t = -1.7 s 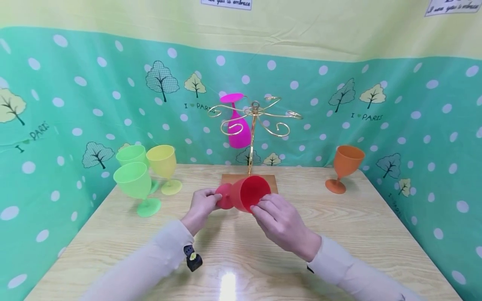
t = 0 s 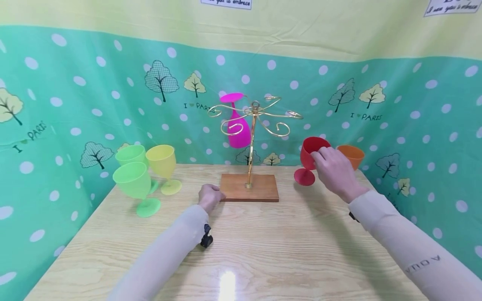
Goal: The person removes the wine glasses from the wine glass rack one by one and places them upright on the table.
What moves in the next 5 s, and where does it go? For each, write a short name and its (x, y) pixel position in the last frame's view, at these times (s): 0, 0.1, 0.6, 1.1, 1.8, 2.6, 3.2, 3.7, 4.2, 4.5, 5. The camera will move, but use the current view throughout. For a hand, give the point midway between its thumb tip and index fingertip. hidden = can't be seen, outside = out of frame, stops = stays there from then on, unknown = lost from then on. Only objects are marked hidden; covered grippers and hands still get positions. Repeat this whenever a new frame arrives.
left hand: (219, 194) (219, 195) (219, 195) (219, 195) (219, 195) (219, 195) (219, 195) (219, 194) (214, 178) (200, 132) (205, 88)
right hand: (313, 163) (315, 163) (319, 161) (319, 168) (318, 164) (290, 170) (275, 183) (274, 186) (272, 190) stops

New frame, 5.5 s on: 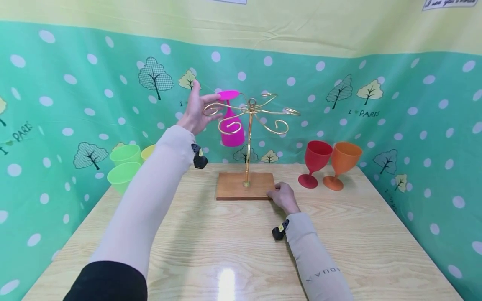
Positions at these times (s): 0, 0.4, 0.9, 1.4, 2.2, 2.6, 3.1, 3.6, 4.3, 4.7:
magenta plastic wine glass: (231, 123) (223, 126) (214, 128) (215, 122) (227, 121) (218, 127) (212, 140) (213, 164) (242, 179) (252, 182)
left hand: (205, 86) (196, 90) (197, 97) (202, 88) (214, 91) (203, 94) (185, 113) (183, 141) (203, 171) (213, 182)
right hand: (270, 191) (270, 190) (269, 190) (269, 190) (269, 190) (269, 190) (270, 190) (264, 182) (259, 189) (271, 190)

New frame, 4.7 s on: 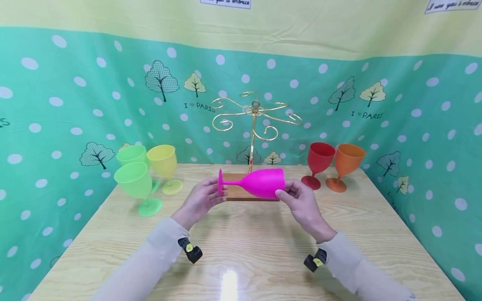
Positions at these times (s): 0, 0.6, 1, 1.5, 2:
magenta plastic wine glass: (256, 183) (292, 180) (313, 177) (331, 178) (336, 179)
left hand: (218, 183) (216, 191) (215, 194) (218, 195) (218, 195)
right hand: (275, 190) (309, 187) (324, 179) (336, 177) (340, 178)

